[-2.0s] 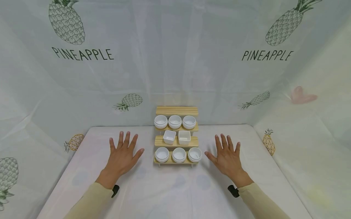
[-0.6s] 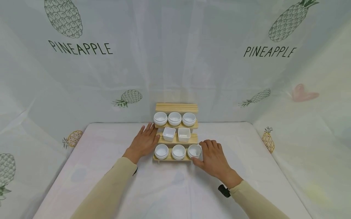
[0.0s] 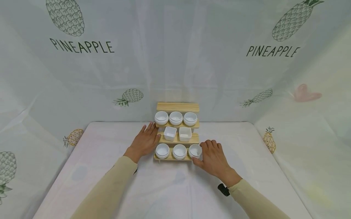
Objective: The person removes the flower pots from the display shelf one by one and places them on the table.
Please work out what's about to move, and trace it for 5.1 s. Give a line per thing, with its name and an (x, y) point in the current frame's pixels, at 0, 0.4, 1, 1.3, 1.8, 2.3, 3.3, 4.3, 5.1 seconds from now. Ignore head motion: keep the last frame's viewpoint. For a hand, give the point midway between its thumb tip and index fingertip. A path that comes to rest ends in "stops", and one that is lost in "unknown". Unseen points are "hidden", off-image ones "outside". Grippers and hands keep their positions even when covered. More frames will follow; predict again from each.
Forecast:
round white flower pot: (195, 151) (195, 153) (181, 168) (167, 175) (159, 176) stops
round white flower pot: (179, 152) (179, 152) (179, 152) (179, 152) (179, 152) (179, 152) (178, 152) (179, 153) (175, 168)
right hand: (199, 154) (199, 157) (184, 172) (170, 180) (161, 180) (160, 180) (178, 158) (182, 157) (178, 173)

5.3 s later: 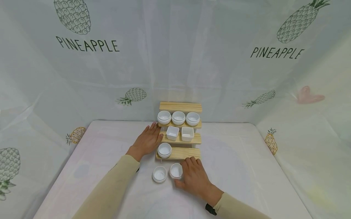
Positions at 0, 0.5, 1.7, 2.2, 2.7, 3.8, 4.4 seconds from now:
round white flower pot: (165, 150) (165, 150) (164, 150) (165, 151) (174, 154) (190, 165) (191, 174)
right hand: (179, 176) (178, 179) (166, 155) (167, 155) (177, 157) (193, 170) (194, 177)

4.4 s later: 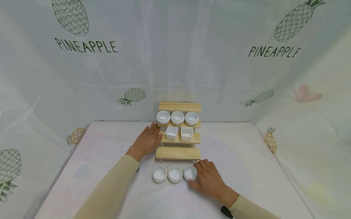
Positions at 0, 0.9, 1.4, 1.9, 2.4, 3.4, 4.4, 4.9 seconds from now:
square white flower pot: (187, 134) (187, 134) (187, 134) (187, 134) (187, 134) (186, 136) (200, 151) (207, 160)

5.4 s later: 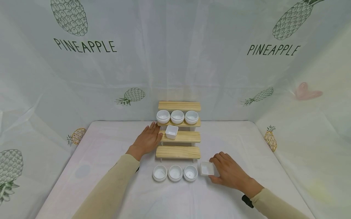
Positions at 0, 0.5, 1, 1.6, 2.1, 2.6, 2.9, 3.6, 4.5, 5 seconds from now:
square white flower pot: (172, 132) (172, 132) (172, 132) (172, 132) (172, 132) (172, 132) (172, 132) (170, 134) (167, 142) (164, 151)
right hand: (212, 171) (211, 174) (210, 174) (208, 174) (197, 154) (183, 137) (177, 134) (175, 136) (172, 144) (169, 154)

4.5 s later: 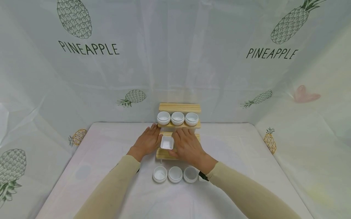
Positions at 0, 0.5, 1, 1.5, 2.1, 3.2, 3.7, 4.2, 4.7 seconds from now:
square white flower pot: (167, 143) (164, 152) (161, 167) (157, 188) (157, 192) stops
right hand: (173, 145) (169, 155) (166, 171) (162, 192) (162, 197) (162, 196) (176, 165) (195, 125) (195, 121)

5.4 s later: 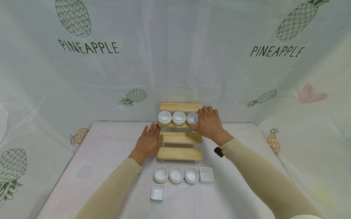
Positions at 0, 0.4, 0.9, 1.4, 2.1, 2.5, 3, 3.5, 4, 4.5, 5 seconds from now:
round white flower pot: (193, 119) (193, 119) (192, 122) (187, 131) (181, 153) (175, 179) (175, 192) stops
right hand: (197, 122) (197, 122) (196, 125) (191, 134) (183, 157) (177, 183) (176, 196) (175, 196) (175, 196) (182, 155) (186, 123)

